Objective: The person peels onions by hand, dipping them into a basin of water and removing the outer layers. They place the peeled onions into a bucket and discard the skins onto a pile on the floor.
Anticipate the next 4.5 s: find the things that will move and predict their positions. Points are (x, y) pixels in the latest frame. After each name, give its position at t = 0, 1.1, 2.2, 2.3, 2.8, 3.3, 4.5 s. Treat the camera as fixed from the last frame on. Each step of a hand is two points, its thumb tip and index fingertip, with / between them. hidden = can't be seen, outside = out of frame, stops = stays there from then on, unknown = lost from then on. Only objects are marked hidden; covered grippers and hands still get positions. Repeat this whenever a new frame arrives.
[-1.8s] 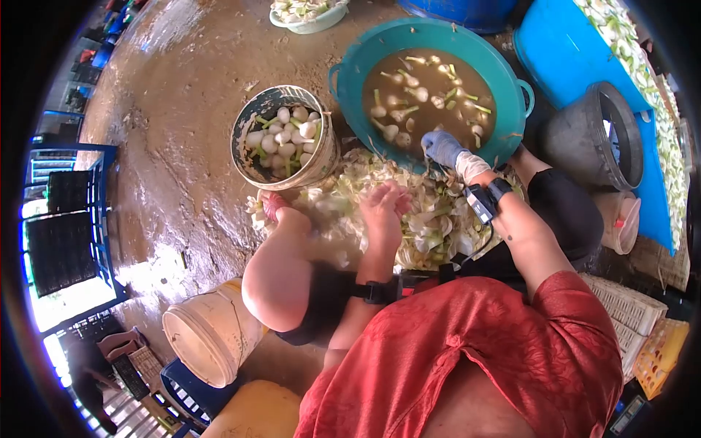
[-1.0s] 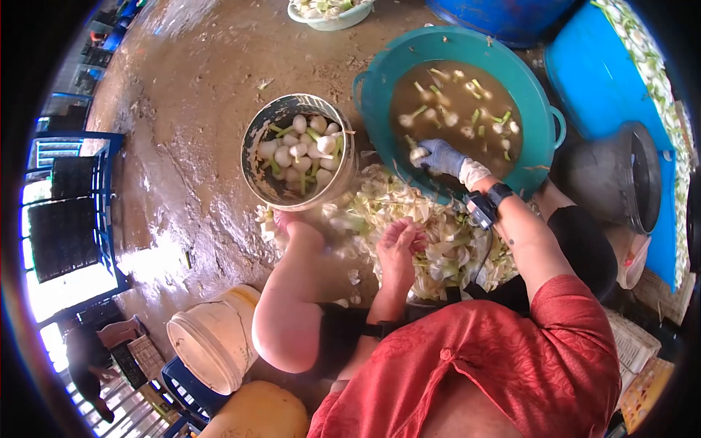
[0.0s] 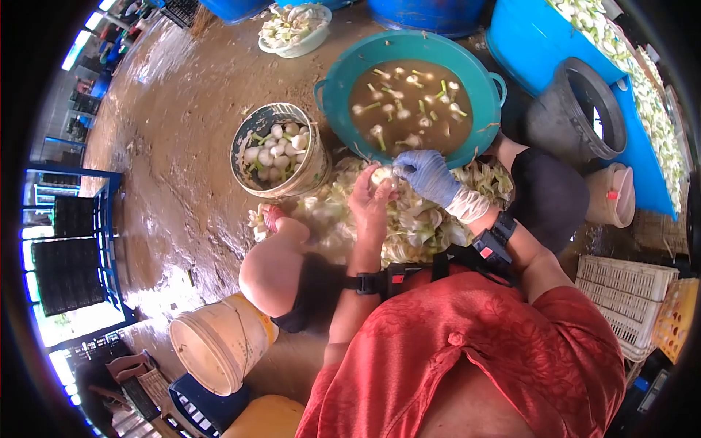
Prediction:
white onion with green stem: (382, 176) (379, 182) (385, 183) (385, 183) (397, 193) (403, 198) (396, 183)
small dark-handled knife: (405, 170) (415, 167) (404, 183) (404, 183) hidden hidden (428, 187)
left hand: (389, 181)/(379, 165) (375, 183)/(371, 171) (373, 182)/(383, 176) (374, 182)/(384, 177) (399, 195)/(399, 183) (397, 189)/(401, 189) (379, 192)/(385, 174)
right hand: (399, 168)/(398, 165) (405, 171)/(407, 167) (398, 186)/(396, 178) (398, 186)/(396, 179) (406, 189)/(406, 190) (419, 175)/(409, 178) (409, 215)/(404, 186)

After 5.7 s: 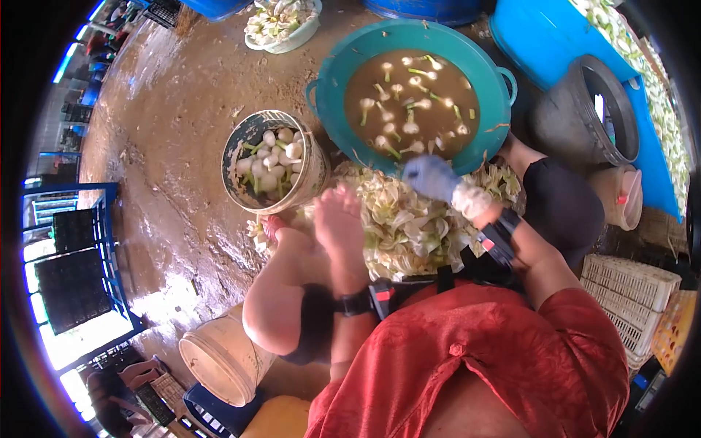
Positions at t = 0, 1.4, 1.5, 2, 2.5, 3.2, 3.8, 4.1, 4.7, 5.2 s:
white onion with green stem: (382, 142) (377, 198) (378, 198) (382, 202) (383, 200) (386, 200) (392, 208) (396, 205) (397, 219) (278, 176)
small dark-handled knife: hidden (392, 207) (395, 204) (401, 208) (424, 182) (425, 184) (409, 200) (414, 192) hidden hidden
left hand: (313, 201)/(330, 192) (379, 212)/(371, 192) (381, 213)/(371, 193) (391, 215)/(379, 195) (383, 215)/(375, 197) (373, 211)/(374, 191) (388, 217)/(388, 201) (383, 213)/(385, 198) (395, 216)/(398, 206) (306, 200)/(330, 185)
right hand: (411, 182)/(412, 178) (394, 202)/(396, 198) (397, 201)/(400, 198) (403, 204)/(404, 198) (413, 186)/(414, 179) (412, 189)/(409, 175) (403, 203)/(403, 200) (407, 199)/(404, 197) (416, 203)/(410, 186) (417, 172)/(412, 157)

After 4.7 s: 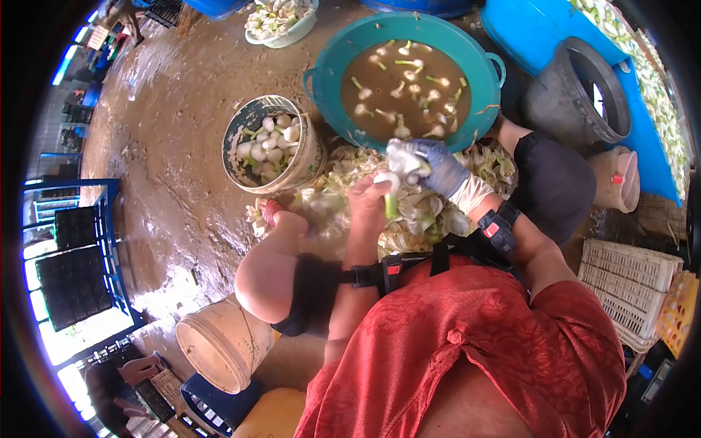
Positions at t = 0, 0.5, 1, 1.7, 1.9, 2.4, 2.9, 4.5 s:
white onion with green stem: (388, 185) (274, 148) hidden hidden hidden hidden hidden hidden
white onion with green stem: (402, 131) (402, 131) (372, 120) (353, 158) (352, 162) (365, 171) (373, 171) (409, 169)
small dark-handled knife: hidden hidden hidden (387, 153) (386, 156) (392, 161) (397, 166) hidden
left hand: (384, 181)/(388, 173) (301, 169)/(324, 156) (354, 161)/(358, 160) (364, 164)/(360, 152) (365, 166)/(357, 155) (361, 176)/(366, 157) (373, 169)/(380, 162) (388, 175)/(391, 174)
right hand: (405, 169)/(398, 153) (409, 149)/(404, 136) (385, 135)/(377, 126) (377, 147)/(369, 145) (379, 155)/(372, 147) (413, 147)/(417, 146) (396, 175)/(388, 163) (409, 193)/(402, 164)

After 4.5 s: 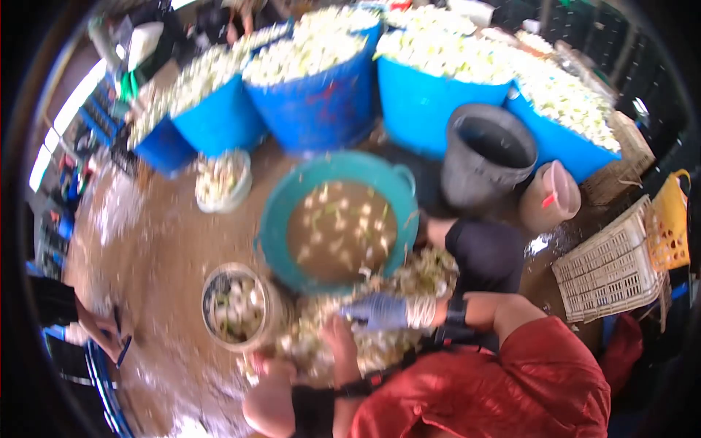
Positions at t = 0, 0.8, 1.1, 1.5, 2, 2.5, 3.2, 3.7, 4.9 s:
white onion with green stem: hidden hidden hidden (341, 227) (307, 275) (318, 309) (333, 315) (333, 318) (355, 321)
small dark-handled knife: hidden hidden hidden hidden (316, 264) (328, 301) (343, 302) (368, 274) hidden
left hand: (339, 315)/(342, 313) (358, 293)/(365, 294) (354, 299)/(358, 298) (328, 305)/(332, 303) (312, 304)/(308, 302) (323, 314)/(315, 305) (335, 318)/(331, 310) (331, 326)/(329, 307) (350, 321)/(353, 312)
right hand: (356, 325)/(344, 306) (389, 147)/(388, 153) (372, 199)/(371, 203) (333, 222)/(343, 211) (305, 261)/(303, 276) (322, 309)/(317, 297) (336, 302)/(336, 299) (364, 276)/(366, 273) (370, 312)/(361, 312)

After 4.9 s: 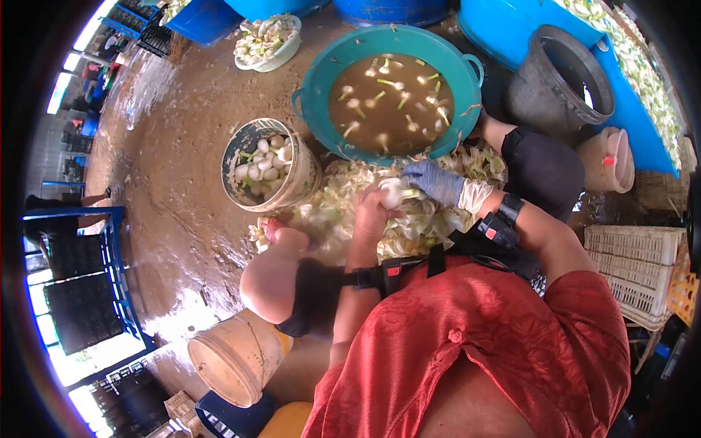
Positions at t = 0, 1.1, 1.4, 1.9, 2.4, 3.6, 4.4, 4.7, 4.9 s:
white onion with green stem: (392, 193) (371, 193) (378, 181) outside hidden hidden hidden hidden hidden
white onion with green stem: hidden hidden hidden hidden hidden (344, 168) (363, 191) stops
small dark-handled knife: hidden hidden hidden hidden hidden (369, 156) (383, 165) (389, 169) (384, 178)
left hand: (388, 191)/(392, 181) (353, 181)/(369, 174) (372, 175)/(377, 170) (387, 162)/(397, 165) (390, 169)/(394, 168) (345, 172)/(335, 164) (360, 199)/(357, 179) (360, 189)/(359, 171) (367, 186)/(363, 173)
right hand: (411, 187)/(401, 184) (417, 165)/(415, 161) (384, 195)/(379, 181) outside (437, 78)/(434, 78) (360, 166)/(350, 151) (403, 164)/(405, 166) (380, 171)/(375, 164) (380, 185)/(374, 174)

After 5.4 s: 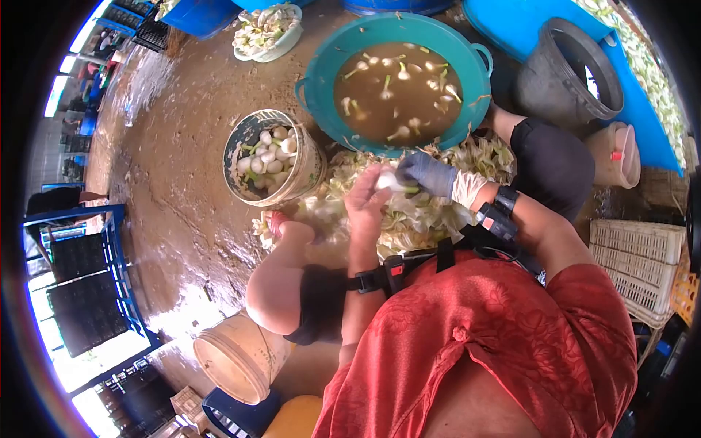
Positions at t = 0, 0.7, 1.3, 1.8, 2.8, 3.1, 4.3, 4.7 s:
white onion with green stem: (389, 183) (368, 186) hidden hidden hidden hidden hidden hidden
white onion with green stem: hidden hidden hidden (338, 153) (335, 176) (334, 184) (389, 178) (394, 180)
small dark-handled knife: hidden hidden hidden (361, 152) hidden hidden (405, 171) hidden
left hand: (389, 183)/(380, 166) (354, 183)/(366, 171) (332, 169)/(336, 165) (349, 162)/(345, 158) (309, 196)/(308, 195) (339, 189)/(322, 178) (395, 182)/(389, 170) (396, 185)/(395, 171)
right hand: (405, 185)/(401, 180) (420, 139)/(413, 141) (352, 121)/(347, 115) (359, 152)/(352, 152) (338, 162)/(336, 151) (328, 167)/(337, 187) (401, 170)/(402, 166) (420, 155)/(420, 152)

